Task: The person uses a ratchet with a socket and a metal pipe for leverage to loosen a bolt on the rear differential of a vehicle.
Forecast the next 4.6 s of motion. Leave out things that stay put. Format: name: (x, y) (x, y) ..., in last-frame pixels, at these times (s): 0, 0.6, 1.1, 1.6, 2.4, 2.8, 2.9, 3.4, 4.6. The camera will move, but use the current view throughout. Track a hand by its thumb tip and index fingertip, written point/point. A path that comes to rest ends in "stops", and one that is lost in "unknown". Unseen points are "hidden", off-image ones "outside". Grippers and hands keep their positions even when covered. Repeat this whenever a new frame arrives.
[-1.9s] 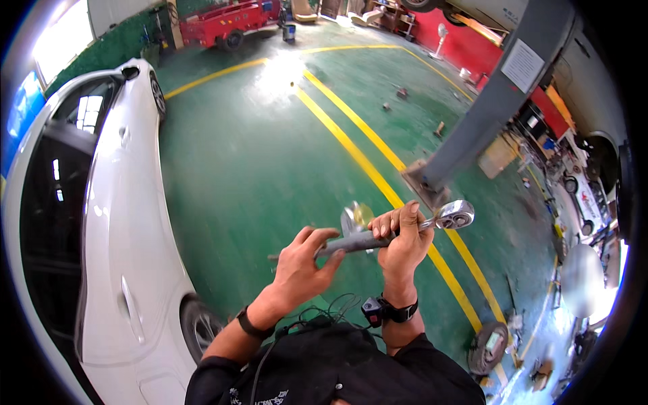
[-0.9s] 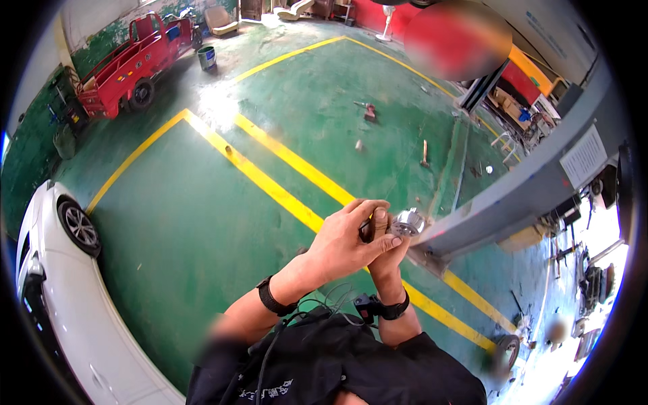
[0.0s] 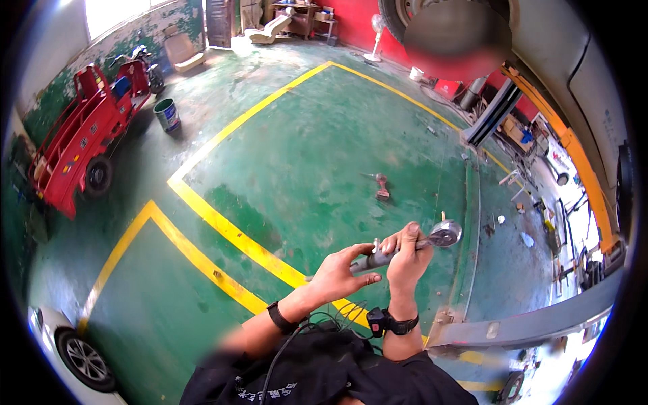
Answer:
chrome ratchet wrench with socket: (438, 237) (365, 66) (355, 47) (372, 36) (415, 21) (430, 11) stops
long gray metal pipe: (367, 263) (323, 94) (330, 54) (347, 42) (397, 34) (411, 29) (413, 29) (426, 25) hidden
left hand: (381, 279)/(373, 245) (325, 104)/(320, 97) (335, 41)/(337, 38) (366, 37)/(367, 33) (409, 19)/(410, 19) (426, 13)/(425, 13) (429, 13)/(429, 13) (431, 13)/(432, 11) (430, 12)/(431, 8)
right hand: (416, 223)/(400, 242) (354, 64)/(347, 76) (347, 46)/(341, 53) (366, 40)/(364, 42) (402, 29)/(403, 32) (418, 21)/(416, 26) (420, 21)/(418, 26) (425, 21)/(424, 25) (418, 30)/(422, 33)

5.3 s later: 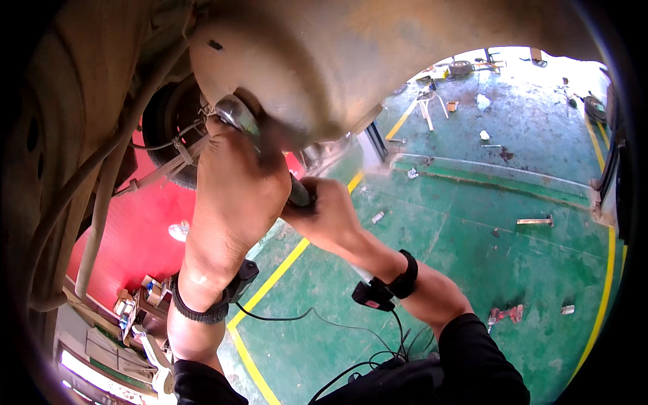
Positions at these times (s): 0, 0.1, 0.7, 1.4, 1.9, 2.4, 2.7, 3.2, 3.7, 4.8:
chrome ratchet wrench with socket: (241, 119) (242, 118) (249, 117) (258, 116) (278, 110) (276, 116) (268, 105) (267, 102) (272, 101) (281, 117)
long gray metal pipe: (302, 199) (301, 201) (355, 265) (363, 272) (351, 266) (356, 270) (346, 271) (322, 249) (305, 242) (334, 232)
left hand: (266, 140)/(259, 117) (269, 146)/(266, 123) (276, 141)/(272, 133) (285, 137)/(256, 138) (280, 140)/(254, 136) (260, 139)/(249, 124) (273, 129)/(250, 117) (260, 131)/(240, 109) (267, 132)/(250, 94) (367, 236)/(357, 228)
right hand: (279, 203)/(303, 211) (278, 202)/(301, 212) (283, 191)/(305, 211) (317, 203)/(326, 219) (317, 207)/(317, 216) (326, 212)/(328, 226) (290, 208)/(309, 221) (272, 177)/(281, 189) (271, 154)/(282, 164) (262, 180)/(280, 180)

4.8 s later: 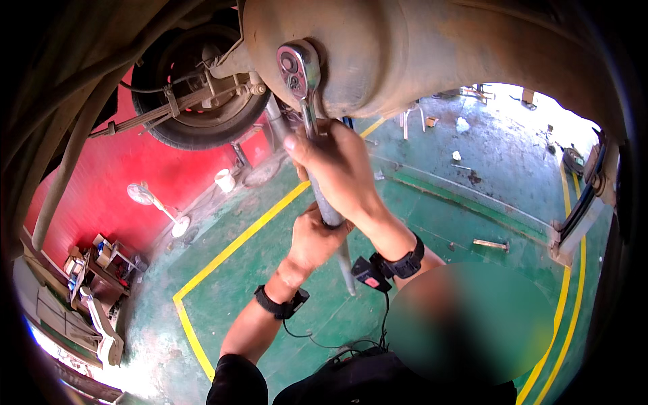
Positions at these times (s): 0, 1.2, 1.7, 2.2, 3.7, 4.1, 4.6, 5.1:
chrome ratchet wrench with socket: (302, 85) (278, 96) (283, 88) (293, 85) (319, 140) (288, 103) (277, 90) (283, 86)
long gray metal pipe: (329, 211) (327, 222) (330, 224) (331, 225) (332, 226) (317, 200) (318, 198) (329, 209)
left hand: (352, 221)/(342, 212) (355, 228)/(340, 231) (325, 114)/(269, 91) (312, 111)/(256, 69) (343, 58)/(313, 9) (336, 61)/(307, 20) (287, 98)/(248, 86) (325, 122)/(285, 129)
right hand: (281, 140)/(294, 146) (340, 288)/(345, 288) (346, 291)/(352, 292) (349, 293)/(355, 294) (337, 279)/(343, 280) (330, 261)/(335, 263) (335, 269)/(340, 271) (338, 272)/(343, 274)

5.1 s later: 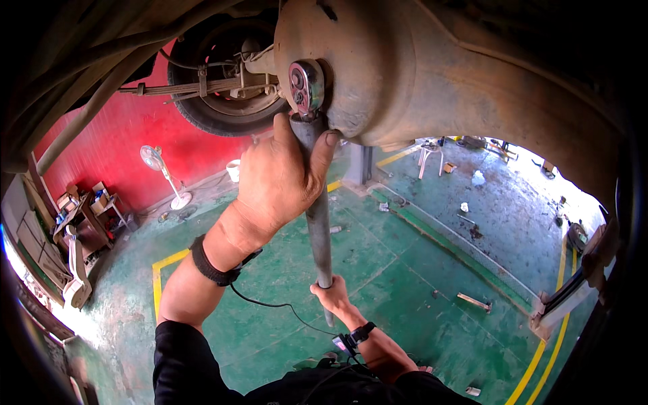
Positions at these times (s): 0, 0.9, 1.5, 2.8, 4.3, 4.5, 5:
chrome ratchet wrench with socket: (307, 96) (306, 97) (308, 92) (310, 78) (308, 62) (306, 61) (305, 58)
left hand: (329, 140)/(293, 137) (329, 137)/(298, 137) (328, 134)/(298, 136) (335, 286)/(324, 281) (337, 292)/(330, 293) stops
right hand: (312, 286)/(317, 289) (314, 290)/(318, 293) (315, 293)/(319, 296) (316, 314)/(318, 306) (322, 321)/(327, 321) stops

